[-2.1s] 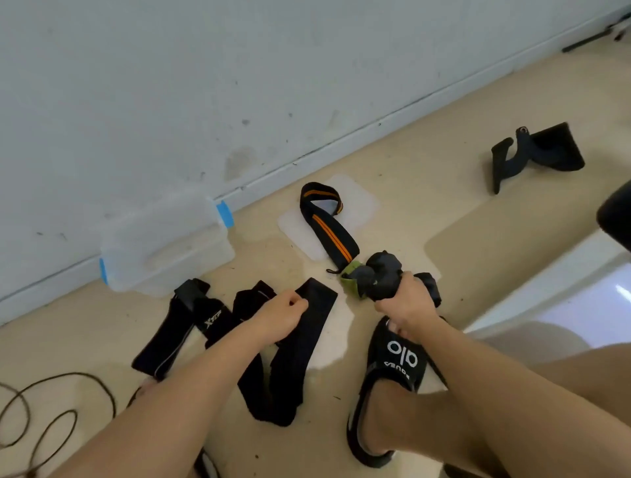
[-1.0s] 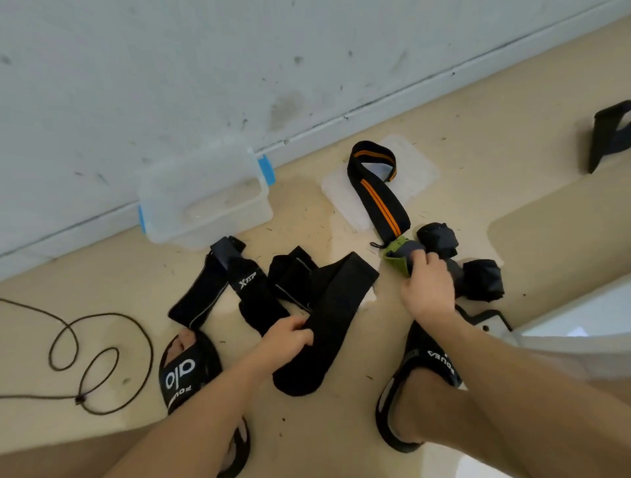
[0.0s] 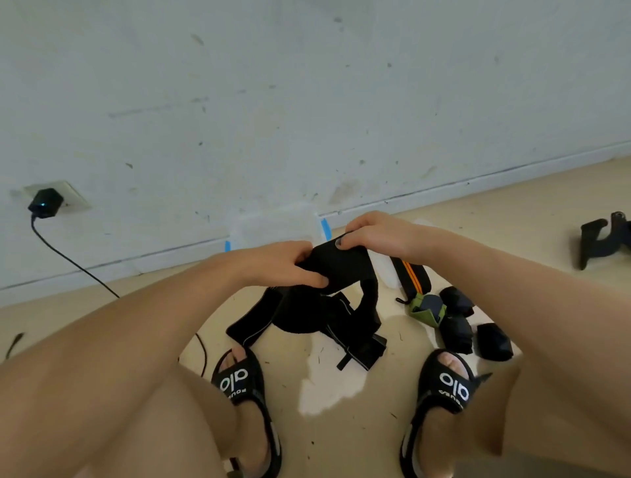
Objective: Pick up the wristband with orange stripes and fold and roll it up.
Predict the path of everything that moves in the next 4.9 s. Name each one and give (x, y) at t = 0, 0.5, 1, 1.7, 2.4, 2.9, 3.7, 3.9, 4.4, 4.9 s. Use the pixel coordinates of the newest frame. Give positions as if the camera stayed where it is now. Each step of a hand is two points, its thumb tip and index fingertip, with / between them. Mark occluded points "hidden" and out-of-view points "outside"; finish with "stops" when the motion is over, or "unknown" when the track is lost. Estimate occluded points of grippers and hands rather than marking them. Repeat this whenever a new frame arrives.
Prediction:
plain black BOKEERSI wristband: (345, 268) (336, 254) (335, 222) (312, 225) (301, 215) (313, 218) (302, 214) (299, 209) (306, 207) (304, 181)
black wrist wrap with gray edging: (355, 335) (355, 335) (355, 335) (355, 335) (355, 335) (355, 335) (355, 335) (324, 317) (315, 308) (329, 326)
left hand: (329, 279)/(321, 271) (330, 246)/(318, 245) (310, 222)/(314, 217) (292, 190)/(312, 184) (270, 157)/(293, 172) (292, 170)/(303, 167) (276, 163)/(286, 161) (262, 156)/(270, 152) (262, 152)/(271, 148) (274, 150)/(287, 146)
right hand: (338, 245)/(352, 254) (318, 227)/(327, 241) (332, 198)/(340, 210) (331, 170)/(313, 179) (308, 223)/(301, 216) (307, 223)/(301, 213) (300, 269)/(303, 256) (301, 290)/(305, 277) (319, 283)/(322, 273) (295, 262)/(308, 262)

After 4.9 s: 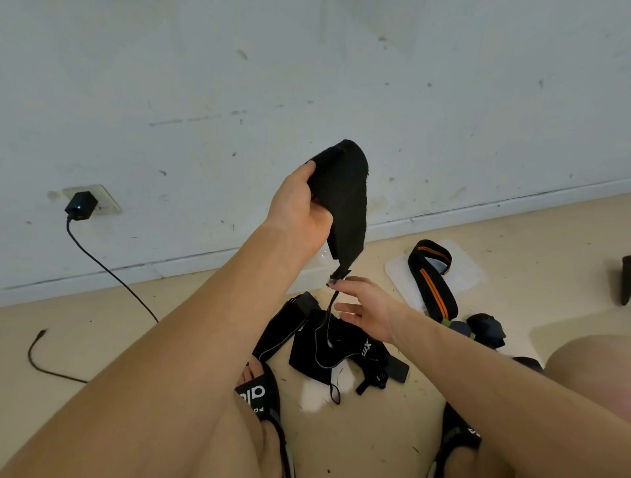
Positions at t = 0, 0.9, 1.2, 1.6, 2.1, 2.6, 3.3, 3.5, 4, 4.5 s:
black wristband with orange stripes: (431, 281) (431, 281) (431, 281) (431, 281) (431, 257) (435, 264) (390, 144) (374, 136) (359, 196) (309, 210)
plain black BOKEERSI wristband: (345, 202) (340, 218) (372, 240) (372, 230) (368, 227) (367, 225) (340, 231) (337, 249) (322, 239) (320, 194)
black wrist wrap with gray edging: (355, 350) (358, 369) stops
left hand: (319, 169)/(330, 165) (328, 202)/(331, 161) (366, 229)/(374, 198) (371, 206)/(367, 193) (362, 215)/(375, 189) (365, 201)/(368, 190) (356, 168)/(358, 200) (338, 157)/(362, 198) (316, 152)/(344, 183) (284, 158)/(296, 164)
right hand: (326, 283)/(337, 282) (384, 278)/(375, 271) (386, 192)/(370, 203) (404, 238)/(391, 230) (427, 270)/(436, 249) (424, 264)/(427, 271) (399, 175)/(383, 154) (378, 180)/(357, 155) (345, 226)/(323, 210) (340, 291)/(318, 250)

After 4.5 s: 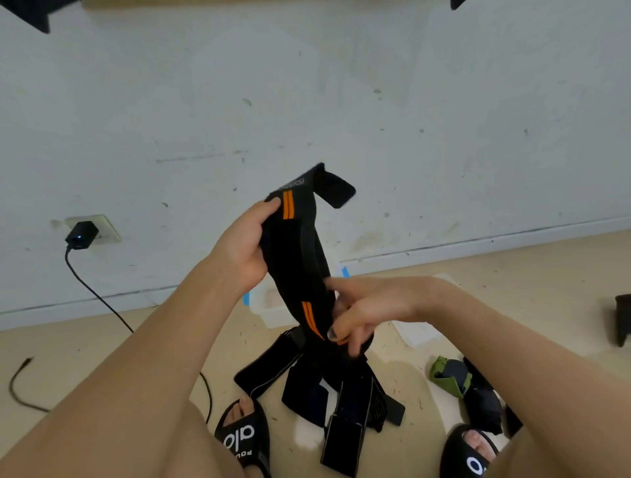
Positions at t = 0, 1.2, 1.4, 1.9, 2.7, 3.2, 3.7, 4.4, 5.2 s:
black wristband with orange stripes: (301, 271) (378, 246) (377, 237) (365, 217) (315, 226) (317, 265) (322, 254) (333, 197) (340, 198)
plain black BOKEERSI wristband: (315, 237) (296, 278) (323, 279) (351, 302) (336, 277) (361, 272) (352, 281) (342, 279) (340, 282)
left hand: (282, 203)/(293, 208) (297, 226)/(303, 227) (322, 247)/(336, 242) (354, 286)/(365, 279) (334, 247)/(340, 237) (300, 231)/(312, 206) (312, 238)/(319, 197) (311, 229)/(326, 202) (317, 211)/(325, 198)
right hand: (332, 336)/(313, 291) (386, 198)/(380, 194) (378, 198)/(370, 194) (363, 195)/(350, 195) (349, 223)/(346, 234) (370, 207)/(368, 220) (350, 222)/(348, 233) (343, 224)/(340, 238) (342, 225)/(341, 242)

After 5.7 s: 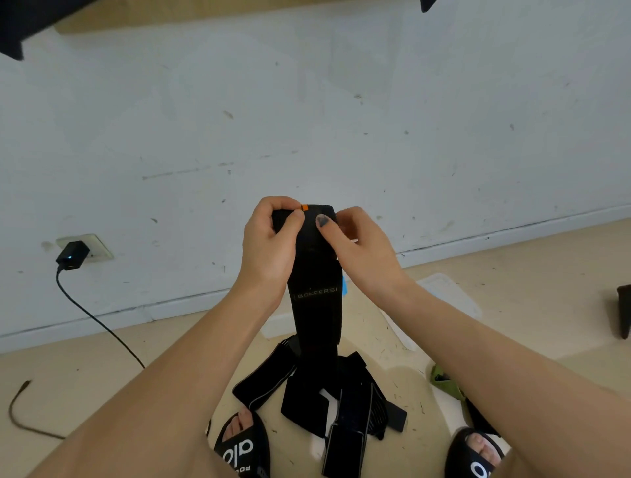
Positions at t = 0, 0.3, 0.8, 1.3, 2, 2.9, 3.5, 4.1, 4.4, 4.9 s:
black wristband with orange stripes: (308, 215) (311, 211) (322, 243) (327, 247) (326, 260) (317, 280) (350, 273) (312, 303) (331, 293) (316, 304)
plain black BOKEERSI wristband: (317, 291) (324, 295) (324, 283) (326, 281) (327, 279) (318, 289) (328, 283) (315, 293) (325, 286) (303, 280)
left hand: (297, 215)/(300, 206) (305, 209)/(302, 191) (304, 215)/(303, 194) (312, 209)/(327, 214) (314, 211)/(327, 210) (299, 227)/(310, 230) (322, 252)/(331, 250) (312, 247)/(286, 211) (314, 267)/(317, 238) (304, 235)/(308, 229)
right hand: (320, 216)/(327, 229) (324, 218)/(315, 235) (331, 209)/(314, 216) (337, 204)/(322, 206) (330, 208)/(316, 211) (314, 238)/(311, 241) (346, 218)/(337, 227) (329, 241)/(339, 225) (332, 237)/(344, 224) (326, 245)/(325, 228)

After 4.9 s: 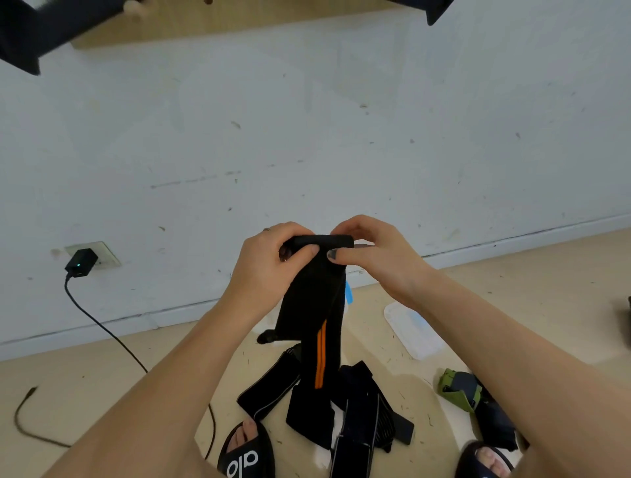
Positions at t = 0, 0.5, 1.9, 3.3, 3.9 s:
black wristband with orange stripes: (323, 315) (325, 326) (338, 313) (332, 318) (338, 322)
plain black BOKEERSI wristband: (311, 291) (324, 286) (337, 283) (330, 294) (335, 292)
left hand: (312, 245)/(316, 240) (299, 227)/(301, 231) (303, 229)/(308, 223) (300, 235)/(315, 239) (307, 232)/(319, 230)
right hand: (334, 255)/(332, 238) (333, 226)/(326, 234) (338, 221)/(329, 227) (327, 232)/(323, 243) (317, 237)/(323, 236)

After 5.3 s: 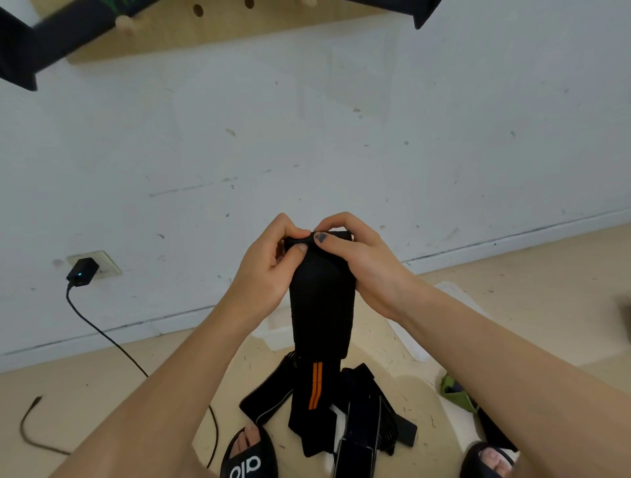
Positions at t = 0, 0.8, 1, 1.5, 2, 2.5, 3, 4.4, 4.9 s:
black wristband with orange stripes: (320, 320) (311, 315) (335, 311) (312, 319) (338, 324) (322, 293) (319, 304) (314, 304) (315, 309)
plain black BOKEERSI wristband: (322, 294) (315, 290) (329, 291) (314, 289) (327, 292) (322, 285) (324, 283) (321, 277) (320, 276)
left hand: (300, 242)/(307, 244) (294, 238)/(306, 229) (298, 237)/(312, 230) (298, 242)/(306, 230) (300, 244)/(309, 229) (298, 240)/(308, 224) (308, 244)/(313, 226) (302, 239)/(308, 223) (298, 243)/(308, 220)

